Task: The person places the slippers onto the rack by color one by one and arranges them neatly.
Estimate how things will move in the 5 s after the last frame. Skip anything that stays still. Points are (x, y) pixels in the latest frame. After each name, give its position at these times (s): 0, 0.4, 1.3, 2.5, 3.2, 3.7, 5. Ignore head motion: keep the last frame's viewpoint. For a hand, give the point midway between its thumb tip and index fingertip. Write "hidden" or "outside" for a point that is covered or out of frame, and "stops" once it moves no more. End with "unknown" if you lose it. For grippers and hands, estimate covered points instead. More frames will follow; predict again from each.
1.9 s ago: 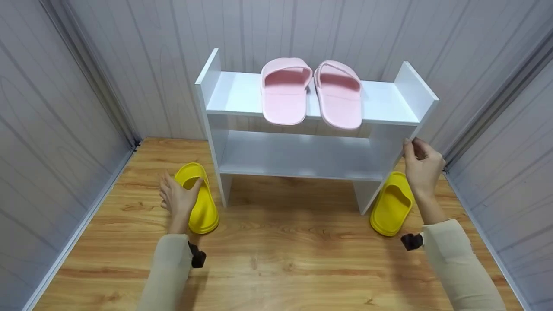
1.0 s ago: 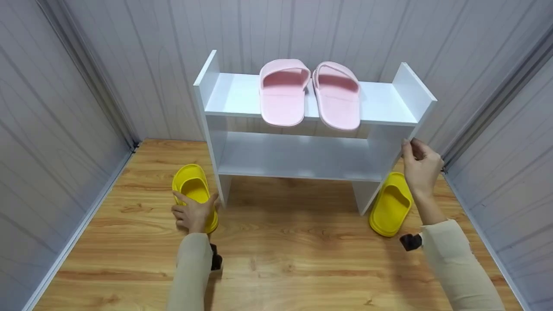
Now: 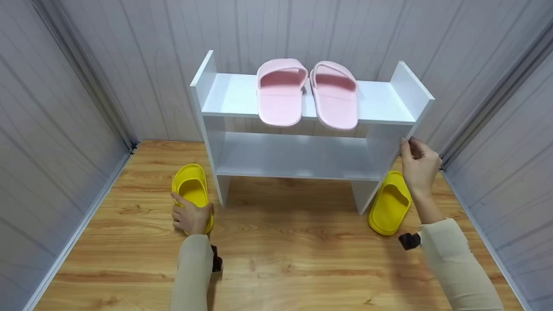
yellow slipper: (193, 199) (191, 199) (193, 194) (171, 219) (193, 219) (210, 208) (248, 171)
left hand: (188, 197) (187, 198) (186, 194) (160, 214) (183, 213) (199, 206) (237, 173)

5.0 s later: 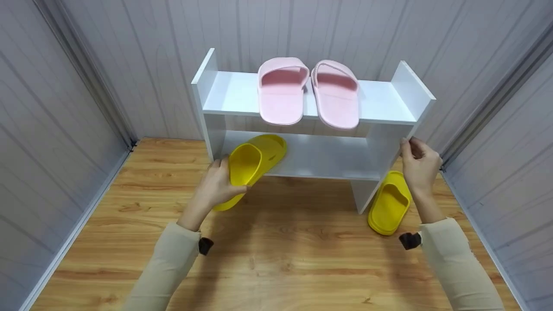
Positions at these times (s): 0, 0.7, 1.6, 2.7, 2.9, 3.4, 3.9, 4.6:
yellow slipper: (248, 169) (252, 163) (251, 164) (267, 157) (268, 156) (271, 152) stops
left hand: (237, 172) (243, 165) (227, 188) (254, 183) (256, 181) (260, 177) (231, 159) (207, 131)

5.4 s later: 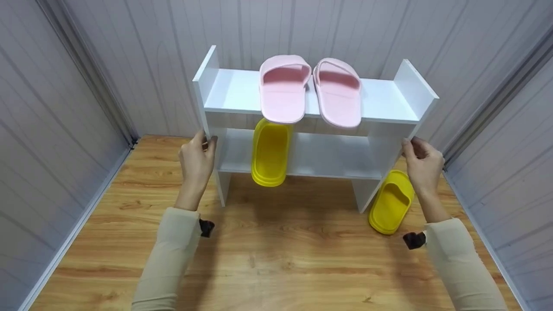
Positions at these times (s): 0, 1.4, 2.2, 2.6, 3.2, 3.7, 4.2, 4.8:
right hand: (402, 138) (401, 182) (392, 195) (392, 197) (395, 198) (396, 201) (396, 199) (395, 196)

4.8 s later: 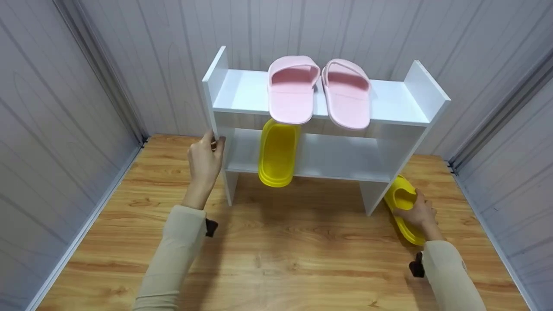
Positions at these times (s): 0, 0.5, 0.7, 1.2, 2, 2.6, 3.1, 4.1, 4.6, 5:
yellow slipper: (407, 210) (411, 211) (413, 214) (421, 225) (407, 241) (371, 229) (365, 208) (363, 176) (360, 171) (360, 170)
right hand: (403, 199) (406, 198) (408, 202) (417, 214) (402, 230) (371, 223) (369, 206) (367, 172) (364, 169) (363, 167)

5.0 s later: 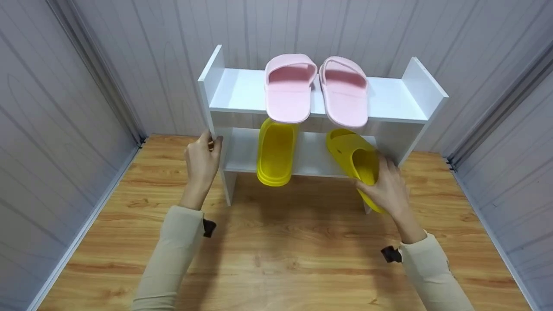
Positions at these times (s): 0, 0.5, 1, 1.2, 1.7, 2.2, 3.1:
yellow slipper: (359, 168) (363, 169) (364, 169) (359, 168) (342, 160) (333, 153) (329, 151)
right hand: (362, 165) (384, 180) (391, 197) (385, 196) (362, 189) (346, 183) (342, 180)

